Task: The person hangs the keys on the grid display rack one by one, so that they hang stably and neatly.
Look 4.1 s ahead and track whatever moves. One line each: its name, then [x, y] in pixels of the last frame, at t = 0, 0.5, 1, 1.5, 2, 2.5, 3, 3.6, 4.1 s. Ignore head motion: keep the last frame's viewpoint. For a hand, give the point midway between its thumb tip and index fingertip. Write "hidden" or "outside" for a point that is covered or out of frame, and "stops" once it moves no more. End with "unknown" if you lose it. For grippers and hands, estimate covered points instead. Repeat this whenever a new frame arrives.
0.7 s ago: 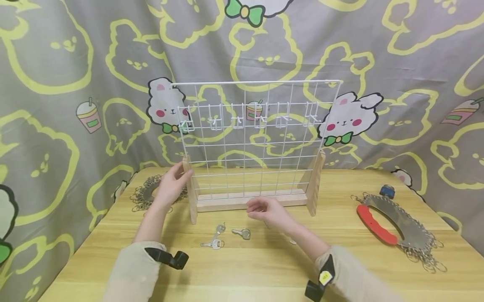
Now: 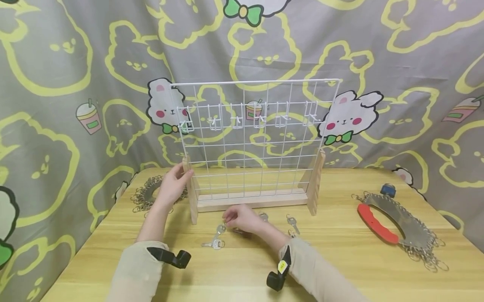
silver key with ring: [220, 231] [221, 232] [229, 213] [225, 179] [206, 162] [184, 142] [183, 135] stops
right hand: [223, 225] [224, 228] [227, 207] [221, 175] [200, 153] [182, 135] [179, 125] [183, 127] [191, 142]

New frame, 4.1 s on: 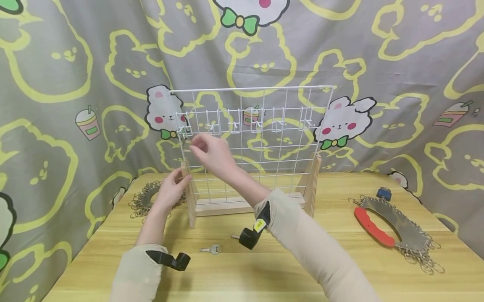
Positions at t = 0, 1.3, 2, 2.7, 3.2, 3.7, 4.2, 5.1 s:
silver key with ring: [213, 249] [213, 249] [213, 249] [215, 246] [227, 231] [230, 200] [222, 169] [215, 142]
right hand: [190, 146] [220, 239] [221, 253] [222, 246] [225, 226] [229, 193] [221, 159] [212, 131]

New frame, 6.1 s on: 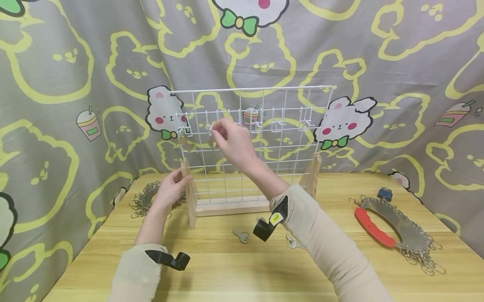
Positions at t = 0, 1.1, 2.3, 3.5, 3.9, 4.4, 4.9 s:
silver key with ring: [242, 237] [242, 237] [242, 237] [241, 237] [243, 229] [250, 218] [252, 197]
right hand: [212, 131] [236, 181] [246, 233] [245, 229] [244, 218] [248, 208] [250, 186]

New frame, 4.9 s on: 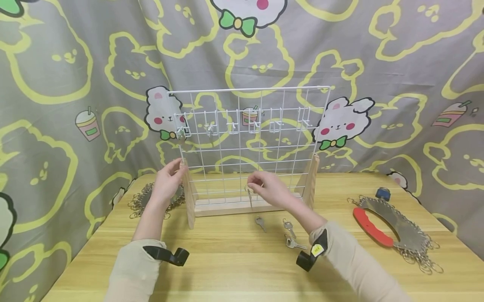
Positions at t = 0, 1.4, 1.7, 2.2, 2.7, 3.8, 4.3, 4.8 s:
silver key with ring: [250, 196] [236, 140] [237, 139] [237, 139] stops
right hand: [248, 186] [236, 132] [237, 127] [237, 128] [237, 140] [262, 199] [260, 217] [257, 220]

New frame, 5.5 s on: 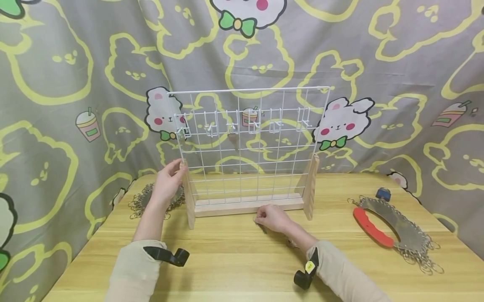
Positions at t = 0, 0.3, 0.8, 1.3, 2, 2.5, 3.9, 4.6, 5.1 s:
silver key with ring: [261, 225] [263, 226] [262, 214] [264, 197] [264, 172] [265, 154] [259, 139] stops
right hand: [257, 223] [258, 220] [261, 209] [265, 191] [266, 164] [265, 144] [262, 129] [271, 156] [286, 190]

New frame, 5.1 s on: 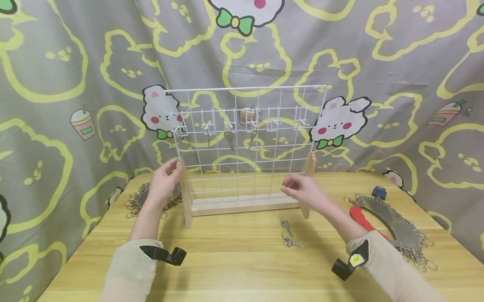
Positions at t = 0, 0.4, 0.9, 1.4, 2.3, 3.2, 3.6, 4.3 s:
silver key with ring: [285, 225] [285, 225] [286, 225] [286, 226] [287, 220] [291, 194] [290, 182] [290, 158]
right hand: [283, 189] [288, 208] [284, 220] [284, 223] [290, 212] [294, 187] [295, 176] [292, 150]

